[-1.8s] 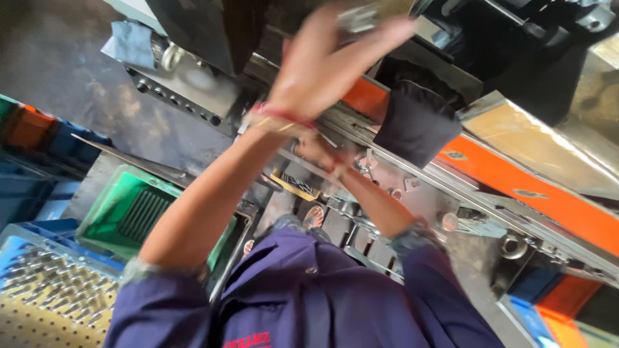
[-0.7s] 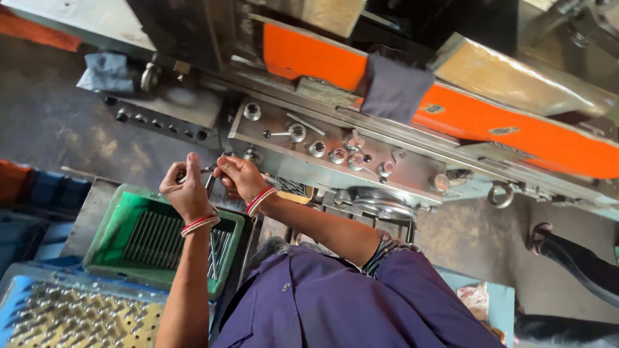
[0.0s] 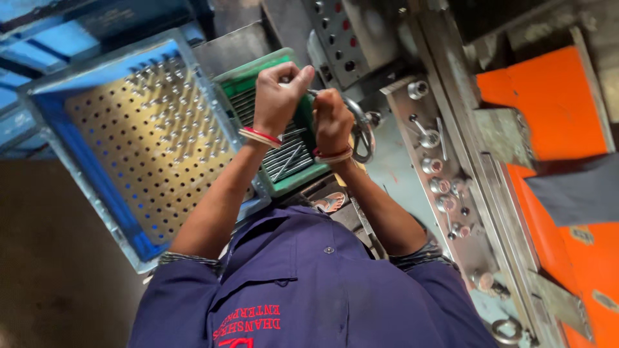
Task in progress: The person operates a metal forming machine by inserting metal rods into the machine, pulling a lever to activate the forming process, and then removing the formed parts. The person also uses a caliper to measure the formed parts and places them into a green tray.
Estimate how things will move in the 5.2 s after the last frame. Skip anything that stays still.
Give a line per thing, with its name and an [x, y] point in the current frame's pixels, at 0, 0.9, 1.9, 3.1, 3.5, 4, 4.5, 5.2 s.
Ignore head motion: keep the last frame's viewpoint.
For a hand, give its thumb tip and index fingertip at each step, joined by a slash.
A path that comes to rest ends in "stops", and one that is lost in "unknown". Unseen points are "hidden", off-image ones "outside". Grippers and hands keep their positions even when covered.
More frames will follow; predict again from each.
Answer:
steel rod: hidden hidden hidden hidden hidden hidden [276, 143] [334, 160]
small metal driving clamp: [286, 80] [179, 125] [163, 144] [172, 151] [171, 163] [205, 151] [244, 137] [321, 127]
hex key: [312, 93] hidden hidden hidden hidden [316, 127] [298, 135] hidden
left hand: [309, 71]/[300, 87] [191, 104]/[198, 123] [173, 124]/[184, 141] [185, 134]/[191, 148] [189, 150]/[192, 163] [228, 150]/[216, 158] [260, 136]/[262, 146] [322, 105]/[327, 111]
right hand: [327, 91]/[317, 103] [321, 148]/[324, 150] [293, 166]/[291, 154] [290, 155]/[292, 154] [310, 146]/[313, 147] [307, 133]/[309, 135] [295, 151]/[291, 150] [331, 177]/[344, 172]

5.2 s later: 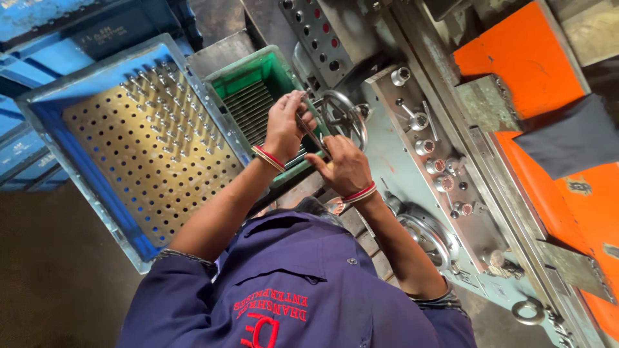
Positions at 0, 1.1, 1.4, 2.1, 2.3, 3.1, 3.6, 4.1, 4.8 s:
steel rod: [314, 138] [323, 145] [306, 144] outside outside outside outside outside outside
small metal driving clamp: [299, 109] [315, 123] [322, 96] hidden hidden hidden hidden hidden hidden
small metal driving clamp: hidden hidden hidden hidden hidden outside outside outside [611, 78]
left hand: [298, 87]/[303, 92] [341, 122]/[336, 135] [321, 83]/[322, 95] outside outside outside outside outside outside
right hand: [312, 154]/[325, 148] [326, 165]/[346, 180] [355, 150]/[375, 170] outside outside outside outside outside outside

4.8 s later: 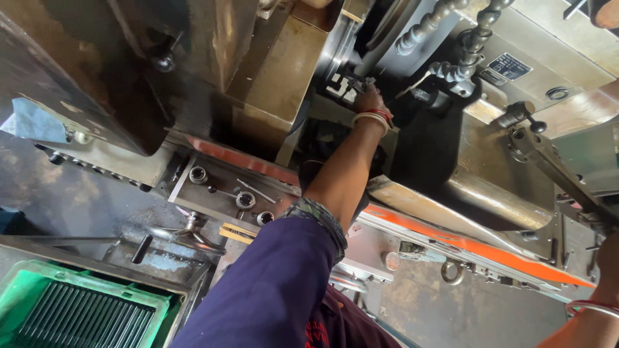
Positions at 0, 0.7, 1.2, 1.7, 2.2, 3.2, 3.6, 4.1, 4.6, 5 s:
steel rod: [388, 84] [380, 84] [400, 109] [257, 199] [66, 319] outside outside outside hidden hidden
steel rod: [390, 98] [394, 80] [393, 84] [393, 84] hidden hidden hidden hidden hidden hidden
small metal driving clamp: [358, 83] [351, 83] [285, 110] [160, 162] [39, 278] outside outside outside outside outside
hex key: hidden hidden hidden hidden [78, 263] [32, 336] outside outside outside outside
small ball-tipped control lever: [222, 192] [222, 192] [233, 200] [245, 208] [221, 207] stops
left hand: [368, 72]/[373, 81] [370, 61]/[367, 60] [404, 101]/[405, 83] [184, 174]/[165, 153] [40, 260]/[58, 276] outside outside outside outside outside
right hand: [607, 224]/[609, 228] [606, 243]/[608, 266] [561, 294]/[547, 281] [213, 205]/[210, 182] [82, 260]/[95, 274] outside/[31, 346] outside outside outside outside

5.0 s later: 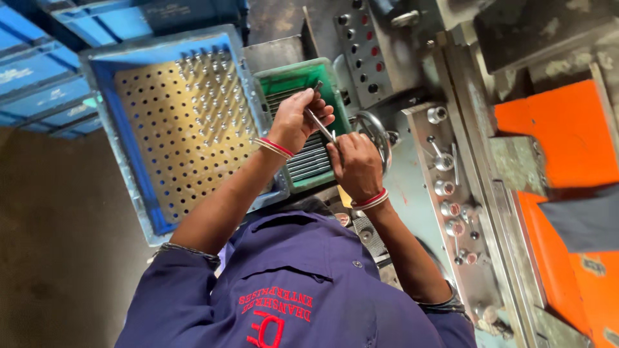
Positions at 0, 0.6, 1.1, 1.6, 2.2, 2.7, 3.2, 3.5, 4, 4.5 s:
steel rod: [320, 125] [350, 138] [339, 149] [304, 131] [310, 150] [331, 173] [377, 212] [354, 195] [334, 159] [544, 139]
small metal driving clamp: [315, 90] [328, 118] [337, 122] [302, 102] [306, 126] [328, 151] [386, 190] [365, 171] [345, 136] hidden
hex key: [334, 135] [399, 126] [397, 190] [395, 236] hidden hidden hidden hidden [403, 312] outside
left hand: [309, 89]/[316, 97] [354, 114]/[346, 130] [363, 119]/[357, 133] [307, 84]/[307, 94] [314, 112]/[313, 122] [337, 137]/[334, 140] [398, 181]/[399, 178] [377, 164]/[379, 161] [355, 129]/[355, 128] outside
right hand: [329, 145]/[337, 145] [359, 154]/[362, 147] [352, 163]/[359, 186] [385, 234]/[395, 235] outside outside outside outside [401, 306]/[407, 309] outside

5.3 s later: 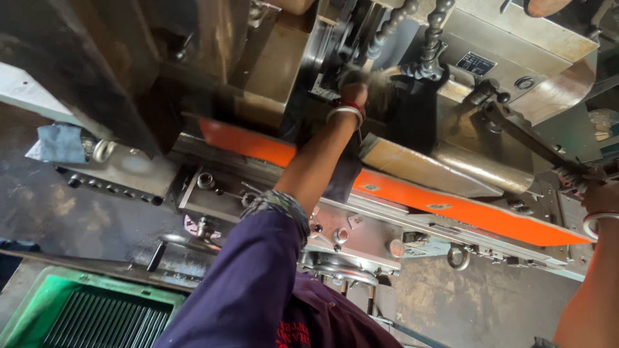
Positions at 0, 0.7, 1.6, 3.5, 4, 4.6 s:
steel rod: hidden [382, 78] [382, 78] [362, 80] [362, 84] hidden
steel rod: [359, 128] [373, 106] [373, 105] [372, 73] stops
small metal driving clamp: hidden [352, 69] [353, 69] [338, 81] [337, 78] [303, 85]
left hand: [372, 68]/[373, 76] [367, 55]/[369, 63] [372, 55]/[371, 70] [352, 59]/[352, 56] [355, 59]/[359, 57] [323, 103]/[313, 91]
right hand: [586, 159]/[584, 177] [595, 176]/[602, 201] [597, 185]/[596, 204] [595, 189]/[589, 196] [599, 199]/[597, 206] [245, 219]/[239, 198]

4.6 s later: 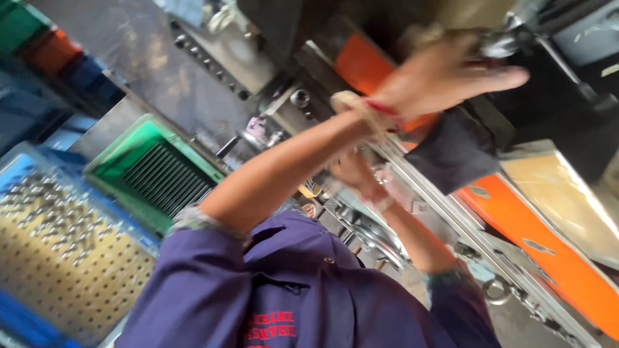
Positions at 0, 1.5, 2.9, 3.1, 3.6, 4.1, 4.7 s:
steel rod: hidden hidden hidden [109, 231] [152, 209] [171, 218] [166, 227]
small metal driving clamp: [497, 45] [117, 161] hidden [84, 228] [135, 179] [147, 199] [152, 208]
hex key: hidden hidden [150, 202] [124, 207] [162, 212] [171, 207] [184, 200]
left hand: [509, 80]/[498, 58] [122, 144]/[133, 162] [114, 217]/[112, 229] [88, 223]/[95, 232] [128, 184]/[136, 187] [156, 195]/[155, 193] [163, 204]/[173, 219]
right hand: [323, 157]/[327, 134] [152, 182]/[159, 179] [138, 212]/[137, 202] [127, 222]/[126, 210] [165, 220]/[177, 217] [183, 235]/[193, 234] [171, 241]/[176, 233]

